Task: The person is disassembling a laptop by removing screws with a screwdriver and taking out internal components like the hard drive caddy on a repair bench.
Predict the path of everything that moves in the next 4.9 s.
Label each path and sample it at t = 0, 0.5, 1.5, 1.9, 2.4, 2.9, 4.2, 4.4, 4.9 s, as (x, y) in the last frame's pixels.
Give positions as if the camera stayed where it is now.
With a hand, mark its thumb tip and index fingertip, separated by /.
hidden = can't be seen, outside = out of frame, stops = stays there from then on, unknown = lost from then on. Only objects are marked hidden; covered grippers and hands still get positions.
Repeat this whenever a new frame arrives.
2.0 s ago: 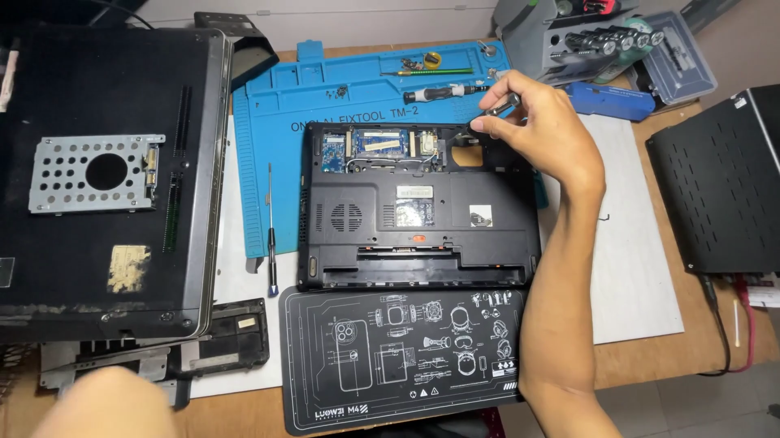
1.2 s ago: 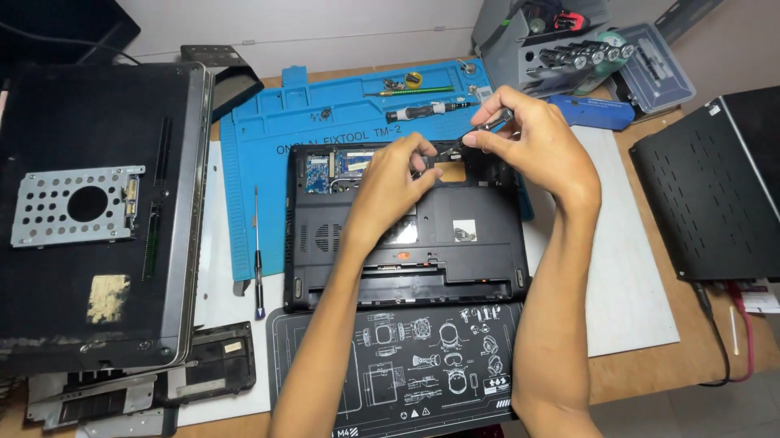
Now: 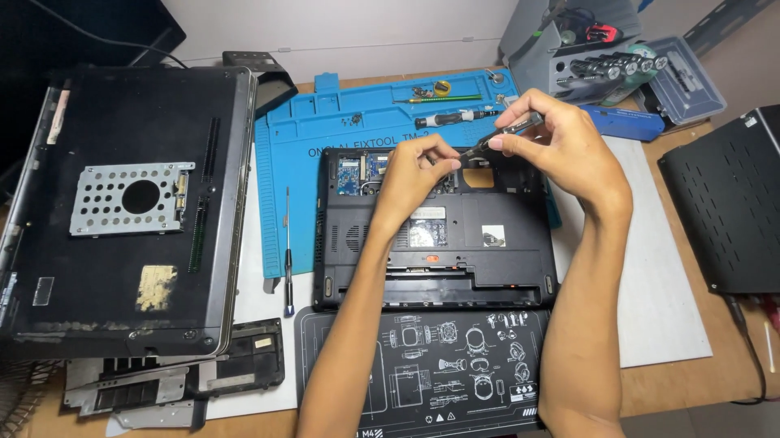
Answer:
silver precision screwdriver: (502, 135) (508, 133) (512, 142) (497, 161) (384, 172) (160, 184) (492, 161) (517, 167) (539, 185)
perforated metal hard drive caddy: (132, 198) (132, 198) (132, 198) (132, 198) (132, 198) (125, 205) (441, 154) (470, 155) (479, 191)
left hand: (457, 168)/(460, 157) (463, 162)/(464, 155) (465, 169)/(468, 163) (458, 167)/(461, 159) (290, 160)/(277, 145) (42, 215)/(52, 211) (428, 164)/(398, 124) (471, 174)/(447, 127) (467, 184)/(484, 160)
right hand: (495, 147)/(498, 126) (498, 143)/(503, 121) (499, 155)/(505, 135) (498, 179)/(493, 158) (375, 182)/(374, 169) (155, 269)/(180, 207) (444, 195)/(480, 168) (462, 193)/(507, 181) (497, 235)/(530, 201)

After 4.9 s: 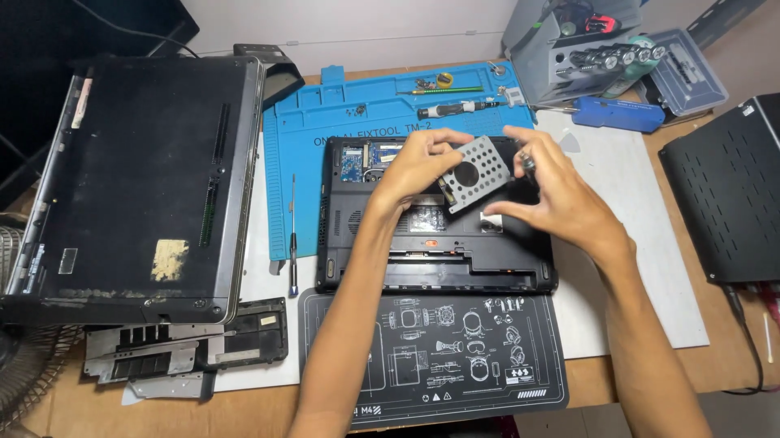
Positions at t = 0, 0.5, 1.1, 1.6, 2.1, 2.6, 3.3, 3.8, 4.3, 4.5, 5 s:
silver precision screwdriver: (528, 164) (507, 169) (508, 134) (505, 129) (513, 124) (519, 118) (524, 122) (520, 121) (514, 124) (512, 128) (503, 136)
perforated metal hard drive caddy: (473, 174) (473, 176) (480, 150) (477, 143) (481, 141) (484, 138) (488, 152) stops
left hand: (459, 165)/(476, 142) (475, 161)/(477, 143) (459, 147)/(451, 154) (456, 143)/(449, 147) (460, 143)/(456, 145) (464, 143)/(462, 146) (466, 152)/(462, 157) (468, 153)/(463, 157) (472, 147)/(467, 152) (474, 147)/(470, 152) (467, 154)/(461, 157)
right hand: (487, 214)/(519, 179) (480, 215)/(501, 180) (479, 193)/(503, 152) (477, 186)/(499, 146) (484, 156)/(508, 135) (486, 155)/(515, 131) (488, 161)/(520, 138) (487, 159)/(516, 141) (481, 167)/(511, 141) (480, 186)/(507, 143) (477, 186)/(498, 149)

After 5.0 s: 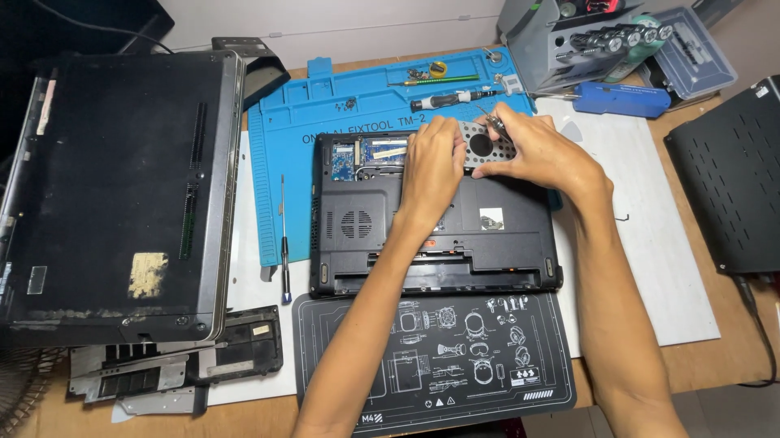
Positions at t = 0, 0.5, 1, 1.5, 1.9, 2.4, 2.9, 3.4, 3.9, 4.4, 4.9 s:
silver precision screwdriver: (500, 125) (501, 129) (505, 124) (501, 130) (499, 126) (504, 122) (521, 115) (510, 119) (499, 107) (483, 92) (471, 125)
left hand: (462, 146)/(456, 149) (465, 152)/(467, 147) (462, 151)/(467, 140) (456, 155)/(454, 148) (451, 155)/(453, 152) (450, 157)/(457, 141) (448, 157)/(456, 138) (458, 155)/(451, 137) (441, 141)/(435, 122) (436, 141)/(430, 132) (433, 146)/(434, 146)
right hand: (474, 179)/(495, 140) (482, 170)/(497, 143) (490, 162)/(502, 139) (497, 156)/(503, 144) (497, 152)/(500, 145) (488, 145)/(504, 142) (491, 134)/(515, 133) (490, 139)/(509, 141) (494, 117)/(505, 94) (476, 97)/(476, 76) (459, 140)/(470, 126)

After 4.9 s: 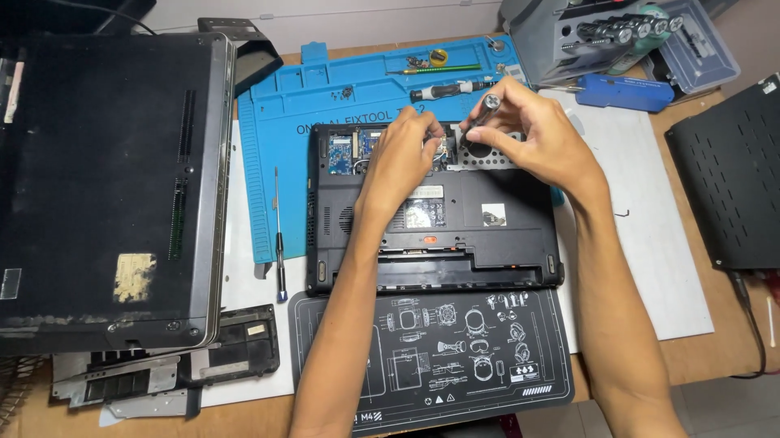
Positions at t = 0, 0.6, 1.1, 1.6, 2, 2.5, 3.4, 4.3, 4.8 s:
silver precision screwdriver: (480, 118) (474, 129) (470, 131) (472, 133) (480, 133) (470, 134) stops
left hand: (436, 139)/(437, 139) (436, 145)/(439, 142) (439, 146)/(444, 144) (450, 162)/(452, 156) (470, 168)/(465, 156) (470, 169)/(463, 140) (484, 168)/(478, 140) (482, 172)/(470, 147) (488, 173)/(471, 145)
right hand: (467, 134)/(479, 120) (465, 145)/(468, 125) (462, 147)/(463, 127) (456, 152)/(469, 132) (454, 154)/(469, 131) (470, 138)/(469, 120) (471, 138)/(471, 122) stops

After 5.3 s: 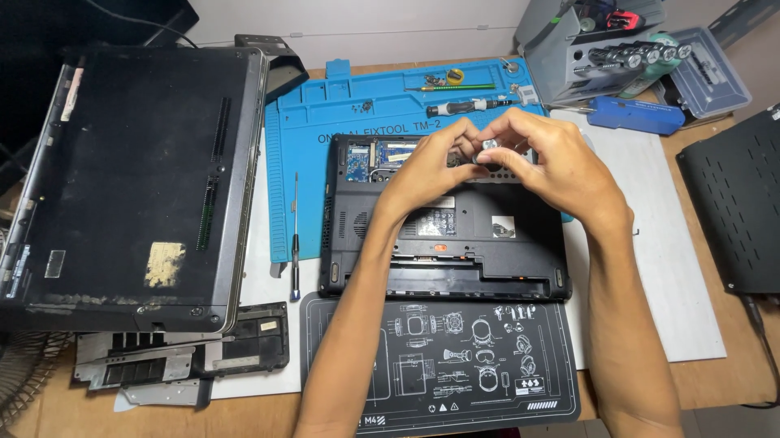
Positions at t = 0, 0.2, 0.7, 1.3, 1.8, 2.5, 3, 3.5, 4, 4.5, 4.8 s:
silver precision screwdriver: (484, 150) (484, 150) (485, 147) (483, 148) (486, 144) (479, 141) (471, 148) (472, 150) (473, 152) (475, 155) (467, 158)
left hand: (490, 177)/(488, 151) (488, 176)/(483, 155) (491, 179)/(480, 160) (489, 180)/(482, 161) (483, 178)/(483, 163) (467, 152)/(483, 137) (464, 160)/(470, 144) (463, 164)/(465, 143) (442, 157)/(454, 150) (442, 157)/(455, 146) (437, 162)/(451, 145)
right hand: (484, 157)/(486, 141) (482, 157)/(486, 140) (484, 153)/(488, 136) (482, 154)/(487, 139) (483, 153)/(490, 135) (482, 150)/(488, 136) (479, 156)/(480, 142) (472, 162)/(474, 150) (473, 167)/(472, 152) (477, 172)/(472, 152) (466, 173)/(463, 155)

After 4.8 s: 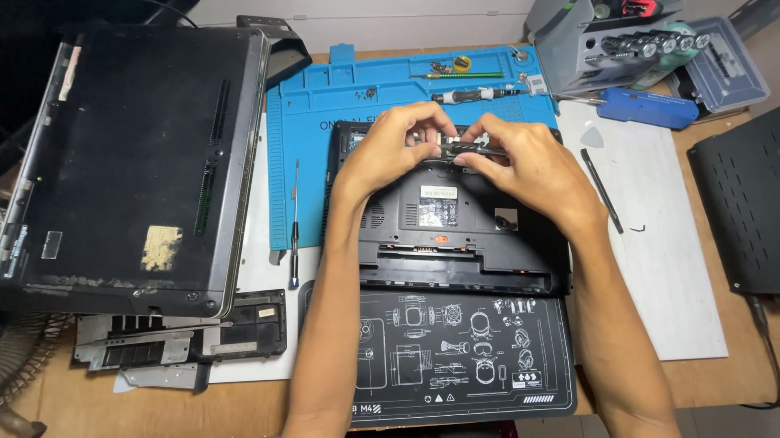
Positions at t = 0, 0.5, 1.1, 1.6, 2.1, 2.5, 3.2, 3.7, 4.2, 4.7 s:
silver precision screwdriver: (470, 148) (487, 122) (482, 155) (488, 153) (493, 153) (491, 152) (489, 151) (488, 153) (488, 153) (490, 142)
left hand: (440, 152)/(455, 134) (444, 136)/(448, 123) (408, 103)/(406, 99) (363, 108)/(362, 109) (355, 95)/(363, 102) (350, 95)/(364, 99) (355, 88)/(363, 96) (344, 95)/(357, 104) (355, 98)/(357, 104) (429, 138)/(431, 134)
right hand: (469, 164)/(466, 145) (468, 128)/(476, 106) (473, 171)/(471, 149) (478, 167)/(474, 150) (478, 162)/(482, 155) (478, 162)/(482, 155) (477, 164)/(478, 154) (476, 162)/(481, 155) (475, 162)/(480, 155) (479, 155)/(479, 138)

